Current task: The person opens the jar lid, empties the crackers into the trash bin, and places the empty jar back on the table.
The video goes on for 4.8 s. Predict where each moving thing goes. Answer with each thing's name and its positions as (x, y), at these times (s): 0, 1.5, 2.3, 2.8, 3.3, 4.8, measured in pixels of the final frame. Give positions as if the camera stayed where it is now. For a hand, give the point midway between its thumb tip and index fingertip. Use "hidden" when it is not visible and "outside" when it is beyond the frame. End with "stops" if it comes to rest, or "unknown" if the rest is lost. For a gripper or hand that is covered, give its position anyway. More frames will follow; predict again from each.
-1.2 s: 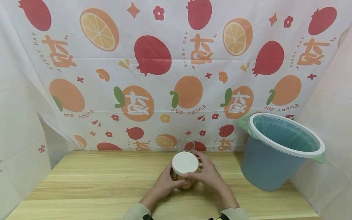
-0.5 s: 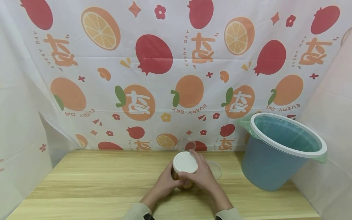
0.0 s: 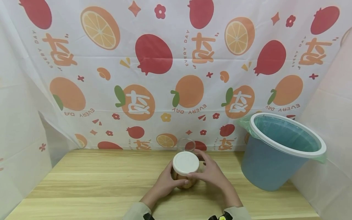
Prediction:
white round jar lid: (186, 163) (185, 162) (191, 158) (205, 164) (215, 174) (216, 190)
bunch of golden crackers: (185, 182) (185, 183) (183, 176) (184, 173) stops
right hand: (181, 162) (174, 161) (181, 156) (195, 163) (206, 172) (207, 188)

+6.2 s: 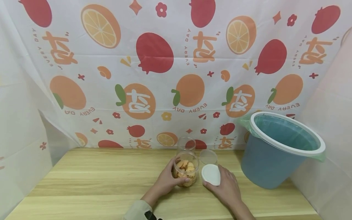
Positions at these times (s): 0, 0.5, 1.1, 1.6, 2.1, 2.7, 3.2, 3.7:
right hand: (203, 175) (208, 172) (234, 162) (278, 139) (317, 130) (316, 136) (311, 139) (310, 139)

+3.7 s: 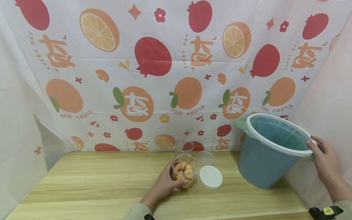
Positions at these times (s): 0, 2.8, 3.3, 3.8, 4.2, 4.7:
clear plastic cracker jar: (184, 171) (211, 140) (225, 125) (240, 114) (249, 113) (256, 112)
bunch of golden crackers: (184, 173) (210, 143) (224, 129) (240, 117) (250, 118) (262, 119)
left hand: (173, 169) (202, 139) (215, 123) (234, 114) (246, 116) (253, 113)

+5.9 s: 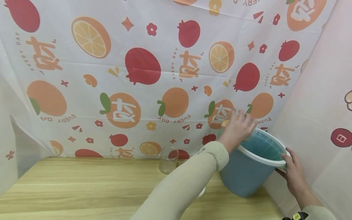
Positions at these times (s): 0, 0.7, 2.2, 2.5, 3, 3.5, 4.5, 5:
clear plastic cracker jar: (239, 126) (242, 127) (232, 129) (226, 133) (216, 147) (201, 160) (175, 169) (172, 172)
left hand: (237, 126) (242, 130) (229, 130) (220, 133) (208, 147) (193, 162) (166, 173) (162, 176)

